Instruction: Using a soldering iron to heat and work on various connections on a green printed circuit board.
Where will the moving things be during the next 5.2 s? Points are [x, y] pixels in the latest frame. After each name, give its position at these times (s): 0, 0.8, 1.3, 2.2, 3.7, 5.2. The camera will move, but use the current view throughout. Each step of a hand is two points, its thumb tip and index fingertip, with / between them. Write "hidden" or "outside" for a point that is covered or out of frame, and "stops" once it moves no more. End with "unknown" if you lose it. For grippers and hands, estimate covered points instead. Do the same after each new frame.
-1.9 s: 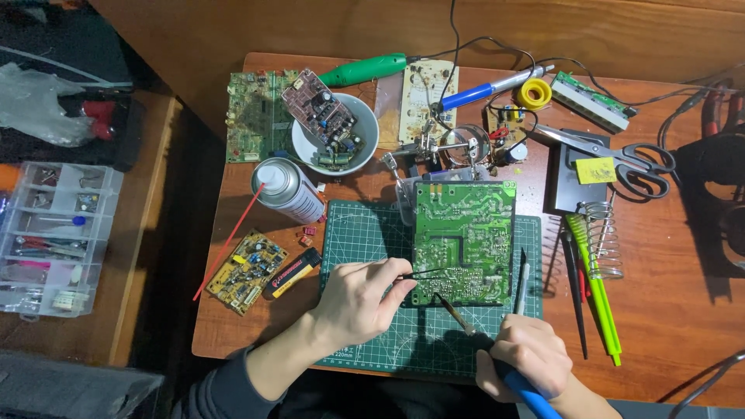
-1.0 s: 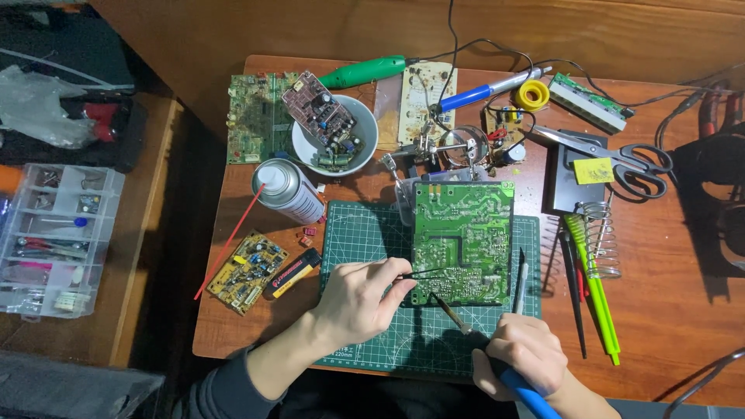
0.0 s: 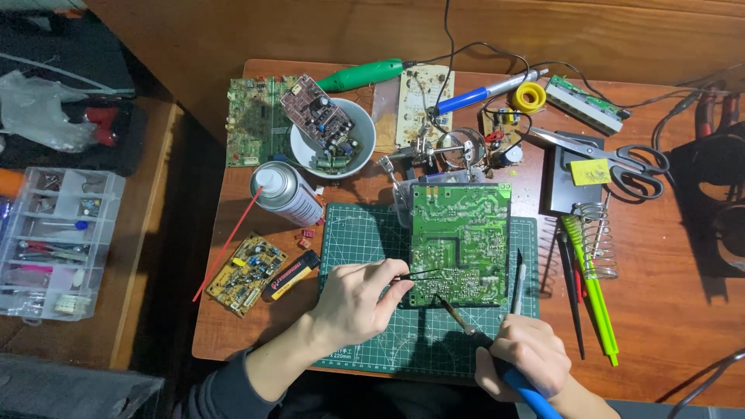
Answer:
blue-handled soldering iron: [494, 351] [494, 353] [491, 351] [498, 353] [500, 349] [509, 341]
right hand: [478, 342]/[493, 359] [480, 343]/[496, 361] [475, 345]/[489, 356] [484, 342]/[496, 357] [483, 337]/[495, 351] [498, 335]/[511, 350]

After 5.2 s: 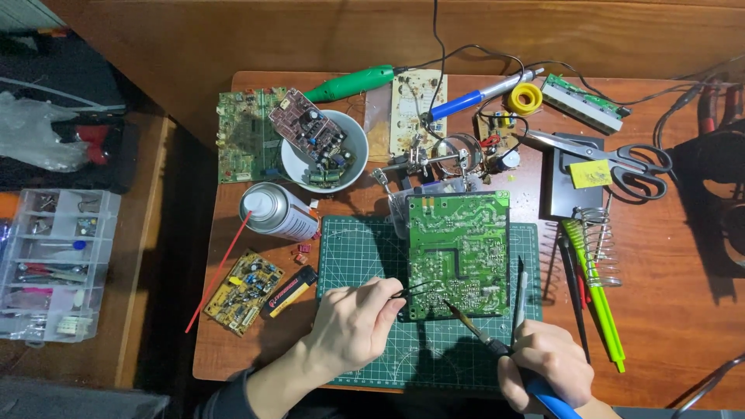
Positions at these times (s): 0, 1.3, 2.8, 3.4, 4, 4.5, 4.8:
blue-handled soldering iron: [510, 358] [547, 388] [539, 373] [516, 366] [505, 362] stops
right hand: [499, 353]/[513, 368] [540, 387]/[551, 397] [530, 366]/[540, 379] [504, 357]/[510, 361] [489, 354]/[499, 358] [494, 359]/[503, 362] [496, 355]/[505, 362]

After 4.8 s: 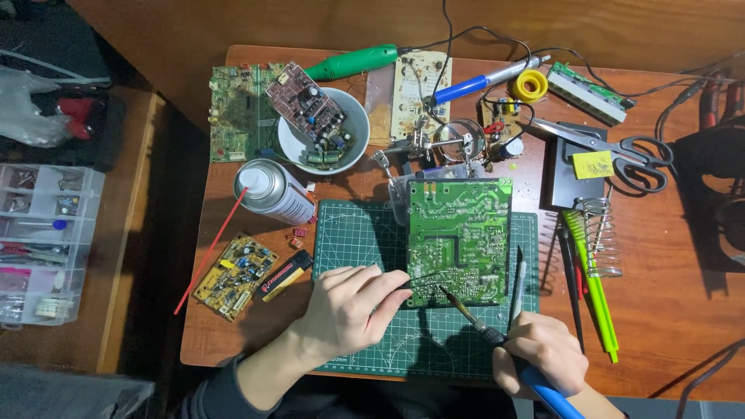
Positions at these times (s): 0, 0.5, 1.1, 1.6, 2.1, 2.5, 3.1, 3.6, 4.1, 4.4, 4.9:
right hand: [496, 343]/[505, 350] [497, 343]/[505, 350] [494, 340]/[504, 350] [505, 339]/[515, 349] [492, 327]/[503, 344] [492, 327]/[501, 346] [485, 326]/[498, 343] [488, 337]/[499, 347] stops

